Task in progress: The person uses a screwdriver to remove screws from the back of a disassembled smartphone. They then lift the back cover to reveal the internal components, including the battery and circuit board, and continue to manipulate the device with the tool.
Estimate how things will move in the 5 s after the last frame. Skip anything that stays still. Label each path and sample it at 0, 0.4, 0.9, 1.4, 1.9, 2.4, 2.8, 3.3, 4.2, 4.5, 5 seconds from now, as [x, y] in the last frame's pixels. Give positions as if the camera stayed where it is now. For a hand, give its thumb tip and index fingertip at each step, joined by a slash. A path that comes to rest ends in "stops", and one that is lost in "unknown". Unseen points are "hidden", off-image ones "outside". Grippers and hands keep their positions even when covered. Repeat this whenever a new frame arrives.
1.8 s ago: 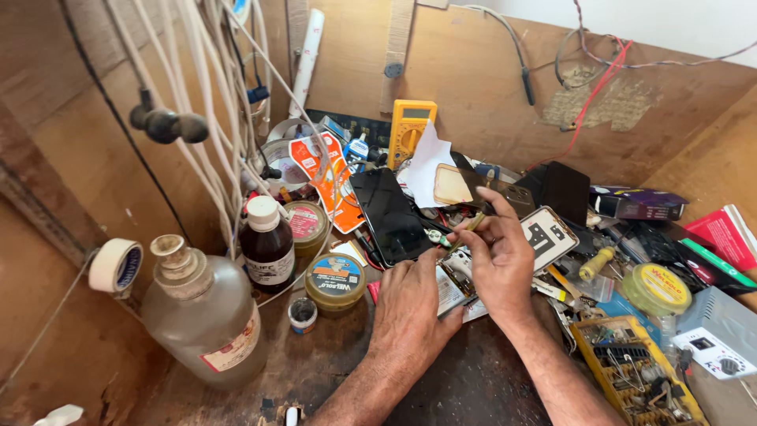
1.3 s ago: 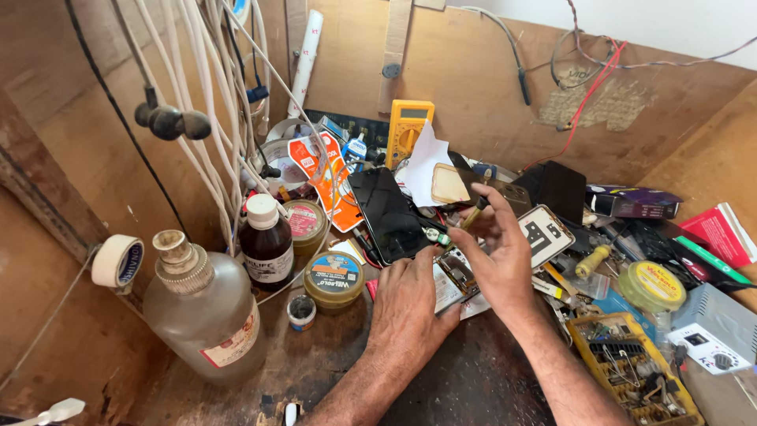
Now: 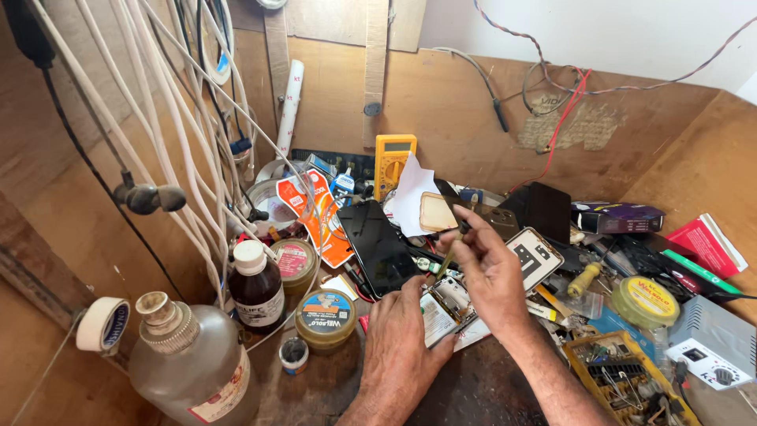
yellow-green precision screwdriver with black cap: [451, 252] [456, 243] [453, 251] [459, 252] [449, 267] [437, 273] [433, 275] [431, 273] [431, 273] [453, 264] [506, 324]
right hand: [454, 247]/[456, 215] [444, 254]/[456, 217] [450, 249]/[459, 210] [458, 254]/[477, 211] [437, 281]/[440, 270] [432, 285]/[436, 274] [433, 286]/[435, 275] [428, 289]/[437, 278] [433, 285]/[442, 277] [455, 279]/[457, 268] [498, 335]/[501, 326]

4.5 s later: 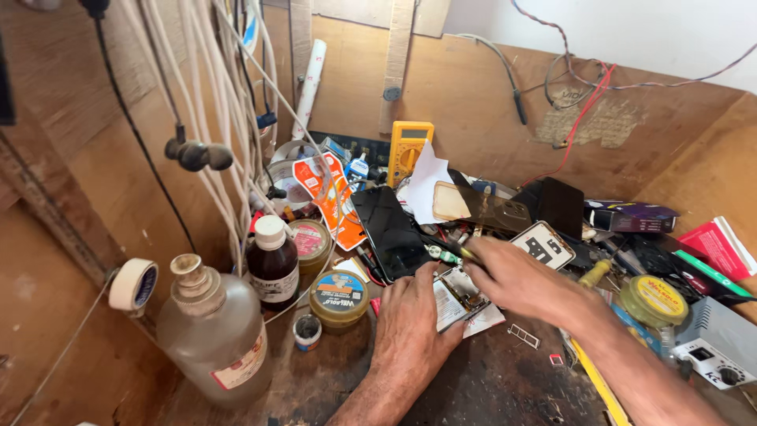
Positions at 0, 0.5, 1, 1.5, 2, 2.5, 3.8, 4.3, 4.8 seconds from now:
yellow-green precision screwdriver with black cap: [466, 254] [516, 316] [533, 286] [508, 333] [509, 341] [496, 347] [494, 345] [546, 317] [517, 333]
right hand: [468, 269]/[469, 258] [507, 326]/[510, 318] [535, 290]/[522, 288] [490, 322]/[502, 311] [491, 331]/[496, 319] [481, 336]/[488, 321] [480, 335]/[486, 316] [527, 310]/[526, 303] [497, 328]/[500, 314]

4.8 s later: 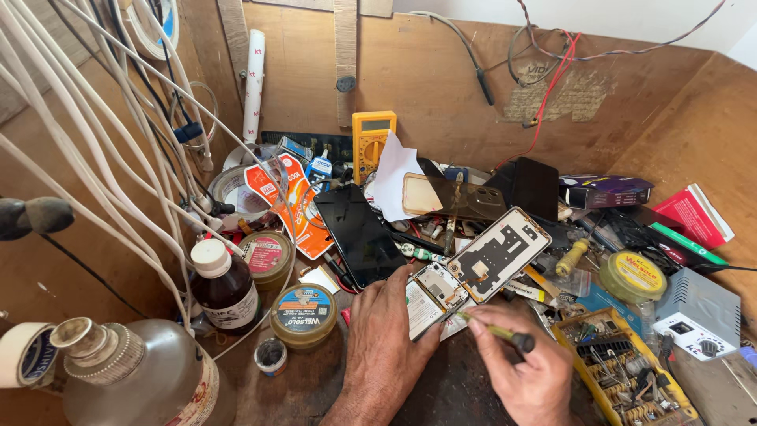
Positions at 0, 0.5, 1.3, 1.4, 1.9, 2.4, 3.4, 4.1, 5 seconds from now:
yellow-green precision screwdriver with black cap: [497, 331] [488, 343] [470, 367] [469, 368] [490, 359] [524, 285] [519, 292] [503, 294] [500, 294]
right hand: [476, 328]/[477, 313] [471, 332]/[475, 318] [456, 349]/[458, 336] [455, 349]/[457, 336] [467, 342]/[472, 331] [510, 285]/[546, 252] [503, 293]/[556, 256] [493, 295]/[529, 258] [489, 298]/[525, 260]

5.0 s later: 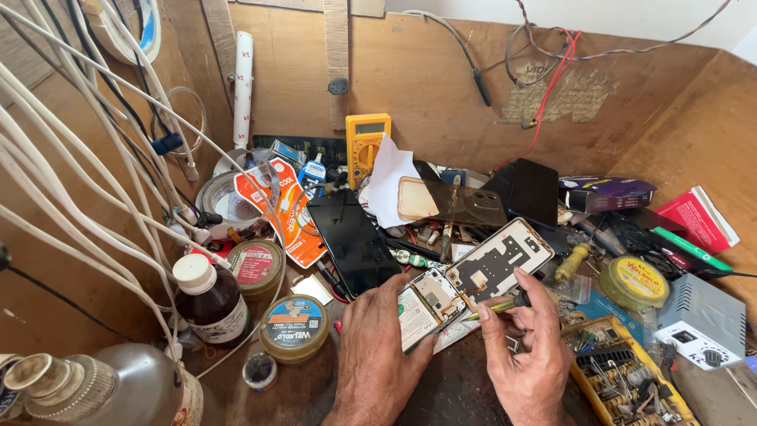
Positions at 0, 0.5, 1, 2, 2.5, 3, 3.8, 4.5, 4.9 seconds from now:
yellow-green precision screwdriver with black cap: [497, 308] [496, 308] [497, 309] [496, 308] [496, 307] [496, 309] [513, 306] [507, 306] [506, 304]
right hand: [486, 311]/[522, 272] [487, 310]/[523, 271] [486, 310]/[523, 270] [486, 310]/[522, 272] [485, 311]/[520, 272] [487, 311]/[521, 272] [502, 308]/[550, 269] [494, 309]/[539, 268] [491, 308]/[536, 267]

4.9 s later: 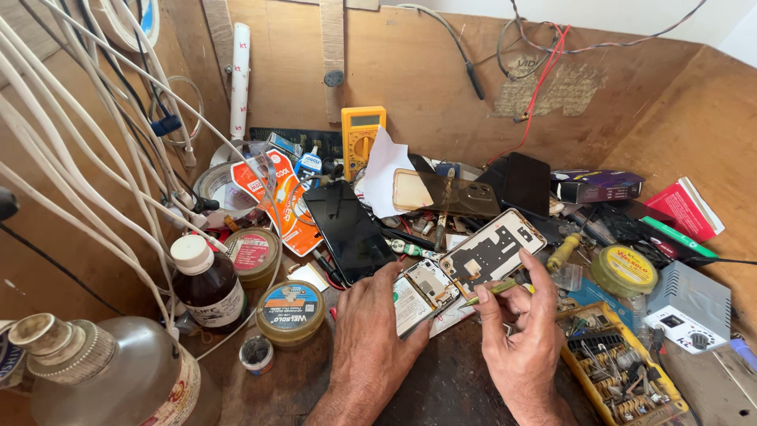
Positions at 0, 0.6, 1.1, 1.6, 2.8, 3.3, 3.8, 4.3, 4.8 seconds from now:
yellow-green precision screwdriver with black cap: [497, 289] [510, 294] [515, 294] [504, 292] [489, 294] [489, 293] [482, 293] [492, 290] [483, 292]
right hand: [483, 293]/[526, 252] [495, 298]/[546, 258] [503, 295]/[545, 258] [491, 294]/[529, 257] [478, 297]/[513, 259] [478, 296]/[512, 259] [470, 294]/[503, 257] [479, 295]/[520, 252] [470, 295]/[503, 258]

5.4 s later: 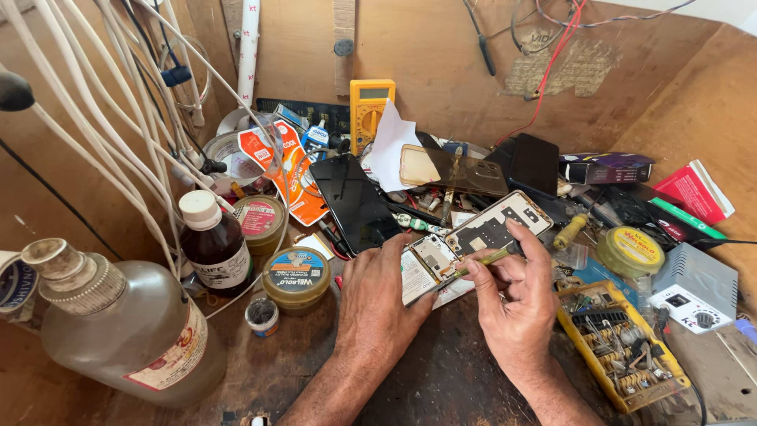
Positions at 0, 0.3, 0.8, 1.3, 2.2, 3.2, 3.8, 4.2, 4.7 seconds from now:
yellow-green precision screwdriver with black cap: [487, 260] [481, 261] [467, 255] [475, 245] [468, 251] [479, 269] [458, 270] [443, 268] [444, 269]
right hand: [476, 264]/[510, 224] [470, 265]/[507, 225] [459, 263]/[483, 213] [457, 258]/[486, 209] [475, 246]/[488, 201] [456, 278]/[468, 277] [448, 283]/[456, 274] [446, 283]/[452, 268] [447, 281]/[460, 273]

